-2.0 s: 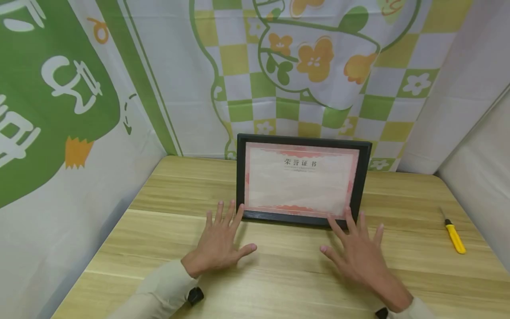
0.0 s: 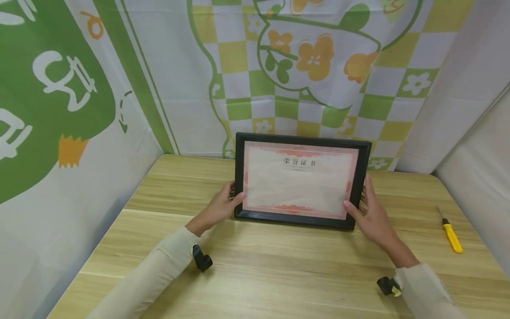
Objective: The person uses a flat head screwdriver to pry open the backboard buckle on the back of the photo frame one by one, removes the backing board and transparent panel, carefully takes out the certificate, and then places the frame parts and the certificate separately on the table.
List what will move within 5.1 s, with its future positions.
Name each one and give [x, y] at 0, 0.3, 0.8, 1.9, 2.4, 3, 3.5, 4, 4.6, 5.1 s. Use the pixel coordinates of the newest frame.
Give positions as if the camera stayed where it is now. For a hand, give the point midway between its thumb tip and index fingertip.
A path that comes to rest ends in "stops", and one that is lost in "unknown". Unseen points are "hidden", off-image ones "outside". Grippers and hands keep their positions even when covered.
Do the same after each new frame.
black photo frame: [300, 181] [300, 181] [300, 181] [300, 179] [303, 182] [304, 185] [304, 197] [303, 204] [300, 209] [298, 213]
left hand: [236, 187] [237, 185] [236, 183] [235, 184] [236, 186] [236, 188] [232, 190] [232, 189] [232, 195] [231, 197]
right hand: [347, 187] [347, 182] [343, 182] [343, 182] [346, 189] [347, 194] [347, 198] [343, 199] [347, 207] [349, 209]

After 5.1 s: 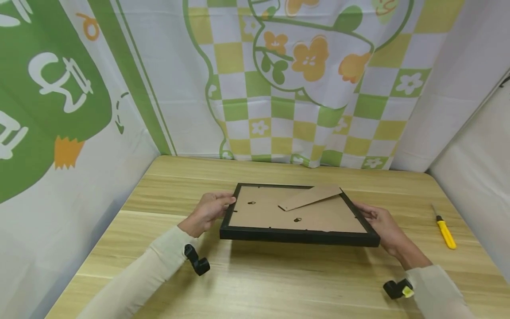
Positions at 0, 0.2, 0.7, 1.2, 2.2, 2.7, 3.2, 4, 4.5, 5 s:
black photo frame: [295, 212] [293, 215] [291, 218] [290, 221] stops
yellow-handled screwdriver: [443, 227] [443, 227] [443, 227] [443, 227] [443, 227] [443, 227] [443, 227] [443, 227] [434, 222] [397, 206]
right hand: [344, 207] [345, 206] [337, 211] [336, 214] [336, 218] [338, 217] [407, 205] [433, 226] [429, 226] [393, 211]

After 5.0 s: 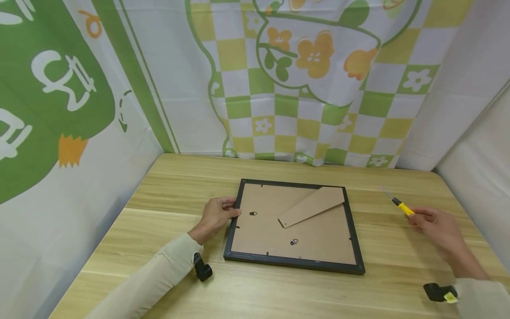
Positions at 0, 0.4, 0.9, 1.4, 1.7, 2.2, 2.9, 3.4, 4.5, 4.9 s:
yellow-handled screwdriver: [402, 206] [370, 202] [345, 209] [311, 222] [292, 229] [273, 231] [263, 230] [257, 226] [241, 211] [245, 213]
right hand: [398, 211] [368, 204] [342, 208] [306, 222] [289, 229] [272, 234] [262, 232] [255, 227] [230, 217] [234, 215]

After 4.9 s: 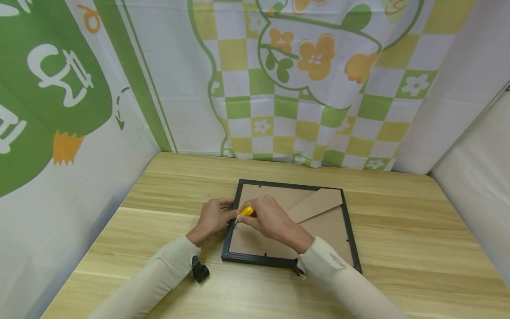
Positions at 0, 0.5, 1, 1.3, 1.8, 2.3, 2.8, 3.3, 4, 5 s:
yellow-handled screwdriver: [245, 214] [262, 216] [285, 220] [291, 220] [292, 218] [292, 219] [295, 220] stops
left hand: [231, 205] [231, 204] [233, 192] [234, 189] [232, 192] [228, 204] [226, 185] [235, 184] [240, 189] [232, 211]
right hand: [233, 216] [255, 214] [278, 218] [284, 217] [286, 216] [285, 217] [288, 217] stops

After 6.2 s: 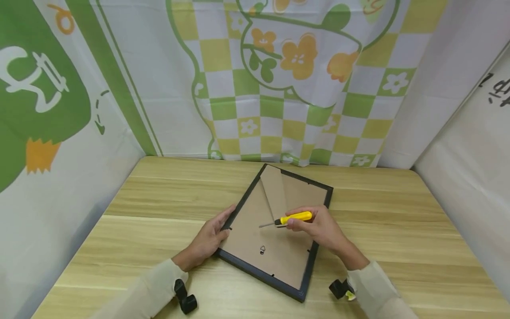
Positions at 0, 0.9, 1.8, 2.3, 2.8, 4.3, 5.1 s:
yellow-handled screwdriver: [284, 221] [279, 228] [266, 238] [262, 238] [260, 239] [251, 228] [275, 230]
left hand: [226, 216] [225, 229] [224, 221] [224, 215] [225, 215] [226, 215] [229, 207]
right hand: [279, 218] [273, 226] [261, 237] [259, 237] [255, 238] [242, 226] [267, 228]

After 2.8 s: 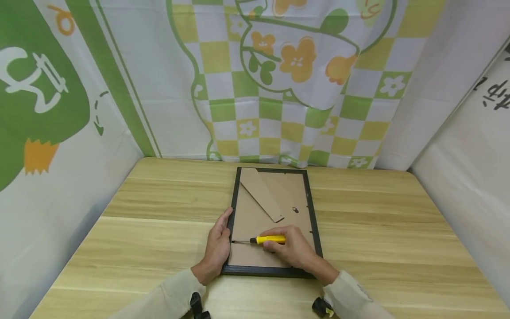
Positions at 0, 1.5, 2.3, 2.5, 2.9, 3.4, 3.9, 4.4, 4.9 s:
yellow-handled screwdriver: [259, 240] [250, 229] [274, 231] [276, 229] stops
left hand: [224, 216] [224, 216] [228, 208] [227, 212] [224, 219] [217, 197] [221, 194] [220, 189] [217, 189]
right hand: [254, 239] [241, 227] [266, 228] [268, 226] stops

